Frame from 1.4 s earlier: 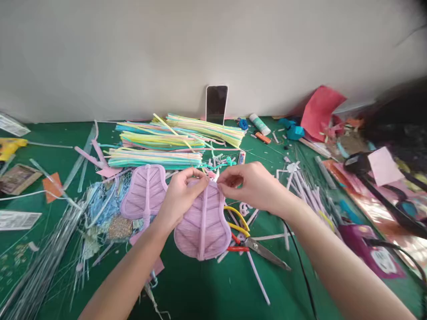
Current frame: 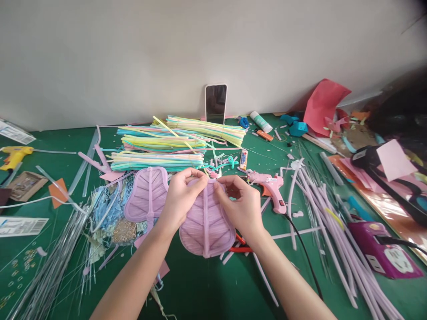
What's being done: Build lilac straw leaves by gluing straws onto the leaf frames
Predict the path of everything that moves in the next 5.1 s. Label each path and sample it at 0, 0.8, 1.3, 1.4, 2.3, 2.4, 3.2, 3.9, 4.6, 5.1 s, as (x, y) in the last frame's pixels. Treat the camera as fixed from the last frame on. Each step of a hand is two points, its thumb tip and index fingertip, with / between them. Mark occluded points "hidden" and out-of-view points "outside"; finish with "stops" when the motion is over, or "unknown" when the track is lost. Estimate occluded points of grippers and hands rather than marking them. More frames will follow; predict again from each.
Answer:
lilac leaf frame without handle: (206, 220) (203, 217) (206, 219) (205, 219) (209, 218) (208, 218) (209, 220) (213, 215) (215, 222) (205, 211)
left hand: (210, 179)/(207, 180) (208, 172)/(208, 179) (213, 178)/(211, 182) (211, 176)/(210, 182) (212, 178)/(214, 183) (212, 179)/(212, 184) (211, 180)/(212, 182) (219, 195)/(219, 189) (219, 194)/(217, 197) (204, 185)/(205, 187)
right hand: (215, 185)/(215, 183) (224, 175)/(215, 180) (216, 185)/(217, 186) (216, 187)/(215, 187) (215, 185)/(215, 182) (215, 184)/(213, 184) (218, 186)/(216, 188) (224, 181)/(215, 177) (226, 192)/(215, 189) (241, 171)/(228, 160)

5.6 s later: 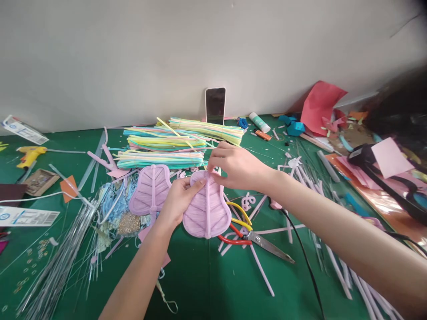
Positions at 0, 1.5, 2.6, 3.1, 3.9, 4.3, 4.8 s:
lilac leaf frame without handle: (207, 205) (202, 206) (200, 204) (203, 206) (200, 203) (211, 201) (223, 206)
left hand: (211, 180)/(209, 185) (203, 180)/(204, 183) (198, 181)/(198, 182) (201, 182)/(203, 180) (166, 174)/(181, 176) (148, 265)/(154, 263) (164, 232)/(161, 227)
right hand: (214, 174)/(210, 174) (217, 169)/(210, 169) (216, 178)/(210, 177) (210, 177)/(212, 185) (208, 200)/(207, 193) (220, 197)/(219, 194) (234, 195)/(230, 197)

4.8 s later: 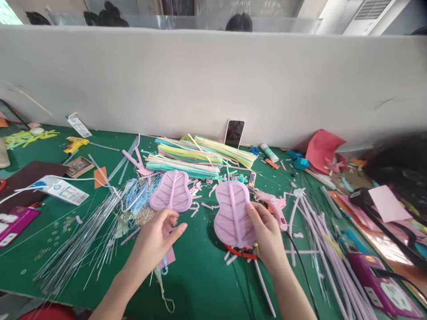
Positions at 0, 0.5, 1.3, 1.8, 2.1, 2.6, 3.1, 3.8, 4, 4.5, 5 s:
lilac leaf frame without handle: (235, 214) (213, 210) (186, 202) (187, 210) (181, 206) (178, 202) stops
pastel straw bundle, mostly teal: (183, 166) (183, 166) (181, 154) (207, 141) (201, 141) stops
pastel straw bundle, mostly yellow: (189, 154) (189, 154) (189, 154) (189, 154) (189, 154) (186, 152) (190, 150) (182, 157) (179, 148) (201, 141) (175, 154)
left hand: (183, 226)/(179, 221) (214, 194)/(209, 203) (207, 203)/(194, 205) (201, 204)/(192, 209) (197, 200)/(187, 207) (161, 172)/(161, 171) (164, 171)/(165, 174) (164, 167)/(164, 167) (146, 151)/(145, 150) (163, 147)/(170, 145) (145, 147)/(148, 143)
right hand: (248, 204)/(242, 207) (218, 203)/(219, 210) (191, 158)/(192, 153) (215, 150)/(217, 146) (217, 146)/(211, 137) (194, 157)/(188, 148) (198, 147)/(199, 143) (173, 159)/(175, 153) (182, 158)/(181, 150) (207, 159)/(210, 150) (176, 152)/(179, 142)

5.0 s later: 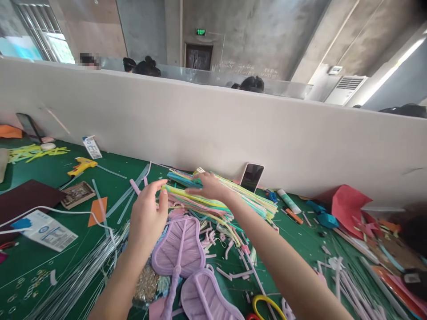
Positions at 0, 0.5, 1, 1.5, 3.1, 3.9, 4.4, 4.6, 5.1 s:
pastel straw bundle, mostly teal: (244, 197) (232, 195) (243, 217) (229, 221) (285, 223) (246, 232) (246, 225) (248, 228) (250, 241)
left hand: (166, 190)/(168, 183) (173, 194)/(174, 189) (216, 216)/(211, 218) (204, 212)/(205, 221) (207, 210)/(205, 212) (223, 230)/(225, 238) (210, 220)/(210, 231) (213, 223)/(213, 233) (227, 236)/(216, 251)
right hand: (193, 191)/(196, 179) (212, 190)/(208, 175) (240, 236)/(220, 210) (241, 232)/(211, 214) (282, 236)/(269, 224) (270, 242)/(230, 237) (271, 235)/(231, 229) (273, 237)/(228, 229) (274, 249)/(234, 244)

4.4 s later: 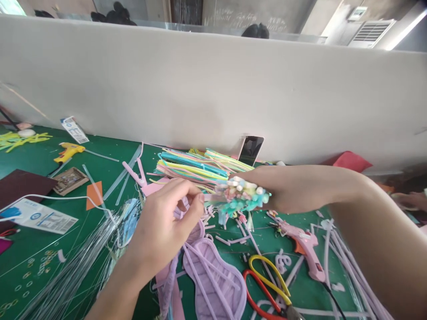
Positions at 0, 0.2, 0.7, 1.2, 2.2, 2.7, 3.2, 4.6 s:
pastel straw bundle, mostly teal: (239, 197) (241, 200) (243, 212) (245, 216) (248, 216) (242, 213) (244, 199) (236, 168)
left hand: (202, 196)/(202, 206) (204, 198)/(205, 208) (219, 210)/(209, 225) (225, 216)/(218, 220) (226, 218)/(220, 221) (221, 217)/(224, 217) (214, 213)/(215, 207) unknown
right hand: (266, 205)/(225, 203) (268, 206)/(221, 203) (269, 217)/(228, 216) (280, 216)/(233, 219) (277, 217)/(226, 213) (274, 215)/(231, 216) (260, 215)/(244, 211) (197, 179)/(197, 170)

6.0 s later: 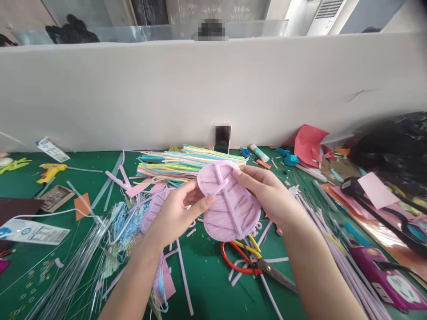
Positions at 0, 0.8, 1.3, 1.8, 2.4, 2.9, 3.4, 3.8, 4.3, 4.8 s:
lilac leaf frame without handle: (229, 202) (229, 196) (238, 192) (239, 193) (254, 193) (252, 208) (229, 212) (214, 221) (213, 225) (213, 214)
lilac fuzzy straw: (183, 271) (183, 271) (183, 271) (189, 249) (200, 240) (177, 242) (150, 234) (141, 239) (143, 229) (189, 216)
left hand: (215, 197)/(216, 187) (201, 262)/(206, 246) (231, 305)/(233, 299) (244, 305)/(255, 315) (252, 180)/(247, 181) (224, 181)/(215, 173) (207, 186)/(201, 190) (206, 192)/(199, 199) (203, 190)/(193, 199) (202, 200)/(193, 203)
right hand: (233, 170)/(228, 178) (232, 166)/(227, 167) (240, 165)/(233, 165) (241, 167)/(232, 165) (251, 159)/(244, 162) (235, 169)/(226, 175) (218, 179)/(215, 185) (205, 187)/(206, 196) (206, 190)/(207, 194) (212, 181)/(213, 185)

